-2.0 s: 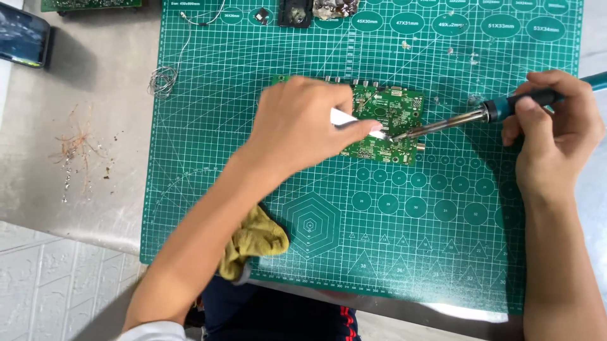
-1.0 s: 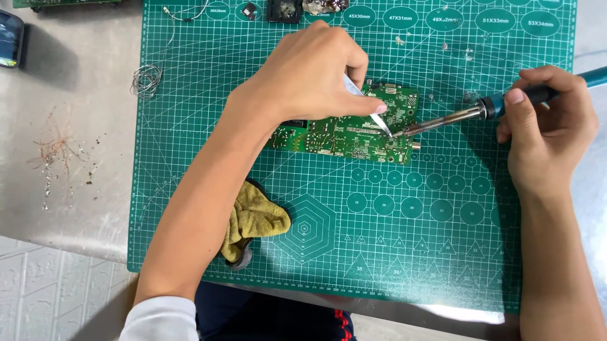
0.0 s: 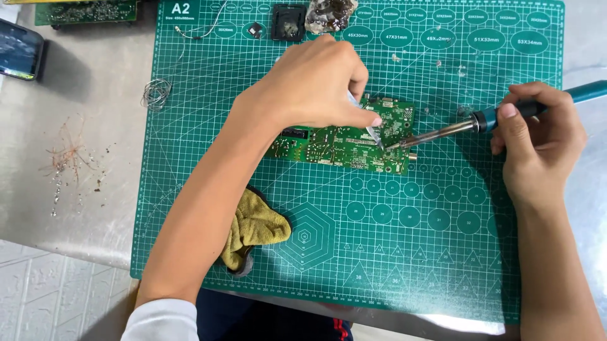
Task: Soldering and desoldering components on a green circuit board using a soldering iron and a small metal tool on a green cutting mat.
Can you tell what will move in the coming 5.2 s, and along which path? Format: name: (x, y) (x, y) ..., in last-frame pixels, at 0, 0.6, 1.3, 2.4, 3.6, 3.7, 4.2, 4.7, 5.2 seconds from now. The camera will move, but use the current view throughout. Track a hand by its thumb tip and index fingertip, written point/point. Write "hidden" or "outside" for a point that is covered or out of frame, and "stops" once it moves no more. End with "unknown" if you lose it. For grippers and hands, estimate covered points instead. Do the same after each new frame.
small flat metal blade tool: (356, 104) (321, 120) (311, 136) (316, 137) (320, 141) stops
left hand: (373, 123)/(333, 109) (361, 123)/(327, 130) (353, 137)/(319, 138) (355, 135)/(321, 140) (360, 142)/(328, 143) (361, 144)/(329, 143) (363, 143)/(326, 146) (365, 144)/(331, 144) (361, 141)/(327, 146)
right hand: (505, 104)/(515, 91) (508, 104)/(515, 109) stops

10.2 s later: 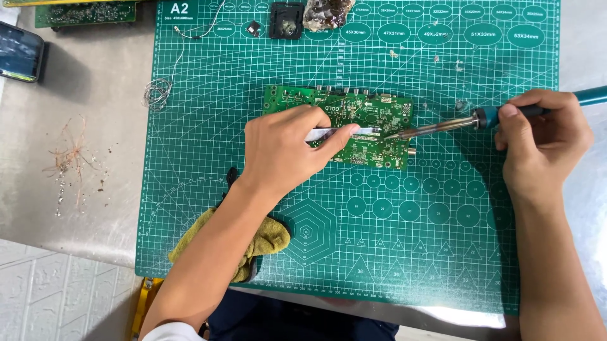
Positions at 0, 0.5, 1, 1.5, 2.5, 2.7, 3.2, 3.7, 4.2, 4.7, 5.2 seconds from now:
small flat metal blade tool: (317, 134) (317, 134) (313, 135) (312, 134) (315, 133) (313, 133) (315, 136) (316, 136) (316, 138) (324, 129) (329, 124)
left hand: (357, 130)/(326, 134) (356, 130)/(325, 134) (352, 132)/(323, 136) (352, 128)/(319, 138) (351, 128)/(319, 134) (350, 129)/(320, 132) (353, 134)/(321, 137) (354, 135)/(323, 137) (354, 141)/(326, 136) (330, 140)/(319, 129) (330, 137)/(324, 120)

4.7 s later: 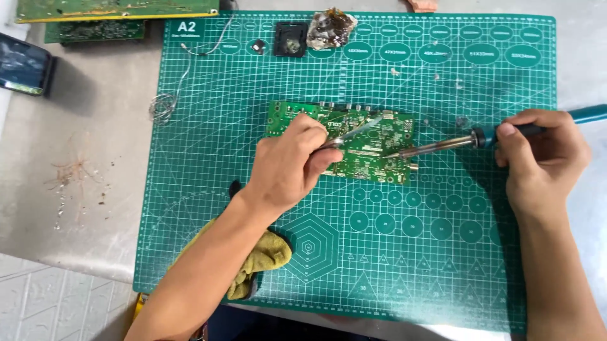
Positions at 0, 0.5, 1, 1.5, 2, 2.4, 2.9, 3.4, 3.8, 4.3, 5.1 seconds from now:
small flat metal blade tool: (330, 144) (336, 139) (336, 136) (334, 137) (331, 146) (326, 148) (324, 154) (331, 164) (336, 169) stops
left hand: (336, 155)/(325, 143) (336, 152)/(331, 135) (338, 151)/(331, 136) (343, 147)/(336, 137) (347, 149)/(333, 154) (353, 147)/(336, 147) (355, 151)/(333, 151) (361, 163)/(336, 168) (365, 166)/(336, 174) stops

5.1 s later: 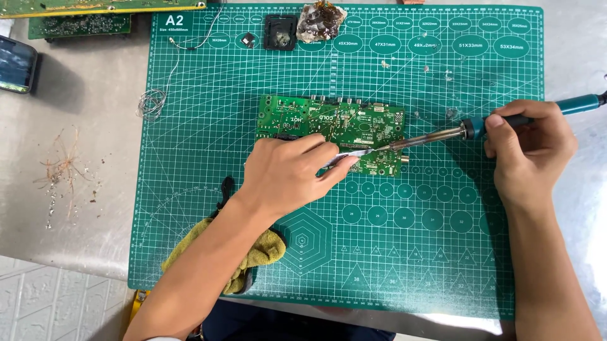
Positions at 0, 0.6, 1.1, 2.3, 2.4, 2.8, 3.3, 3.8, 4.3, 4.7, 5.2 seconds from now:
teal soldering iron: (474, 128) (475, 128) (474, 128) (475, 129) (475, 129) (498, 118) stops
small flat metal blade tool: (328, 162) (327, 161) (326, 161) (324, 156) stops
left hand: (354, 160)/(328, 165) (354, 159)/(328, 164) (356, 158)/(327, 164) (352, 152)/(327, 157) (353, 150)/(326, 156) (350, 147)/(327, 150) stops
right hand: (493, 114)/(502, 114) (495, 114)/(501, 114) (494, 114)/(502, 114) (496, 113)/(502, 116) (494, 114)/(502, 116) (522, 105)/(529, 107) (529, 107)/(536, 107) stops

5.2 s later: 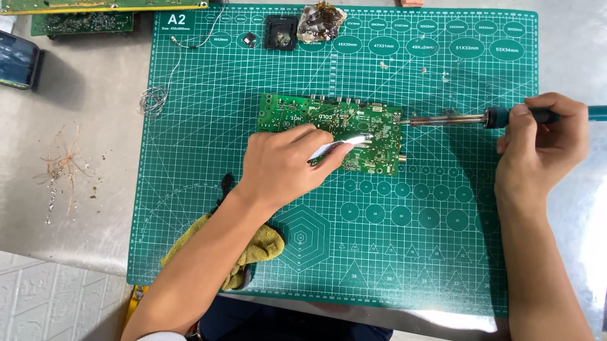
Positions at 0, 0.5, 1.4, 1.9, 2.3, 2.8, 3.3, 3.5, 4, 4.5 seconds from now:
small flat metal blade tool: (321, 150) (320, 150) (319, 149) (319, 150) (320, 149) (319, 150) (319, 150) (319, 150) (319, 151) (321, 134)
left hand: (352, 147)/(329, 147) (351, 147)/(328, 148) (350, 147)/(327, 148) (352, 148)/(327, 149) (351, 147)/(328, 150) (351, 147)/(328, 148) (352, 147)/(327, 150) (351, 147)/(326, 150) (349, 148)/(328, 149) (317, 132)/(327, 127)
right hand: (524, 105)/(531, 108) (523, 106)/(530, 107) (520, 105)/(528, 105) (520, 106)/(529, 106) (521, 105)/(527, 105) (523, 103)/(530, 106) (519, 101)/(526, 103) (517, 101)/(526, 103) (520, 103)/(527, 105) (511, 110)/(519, 106)

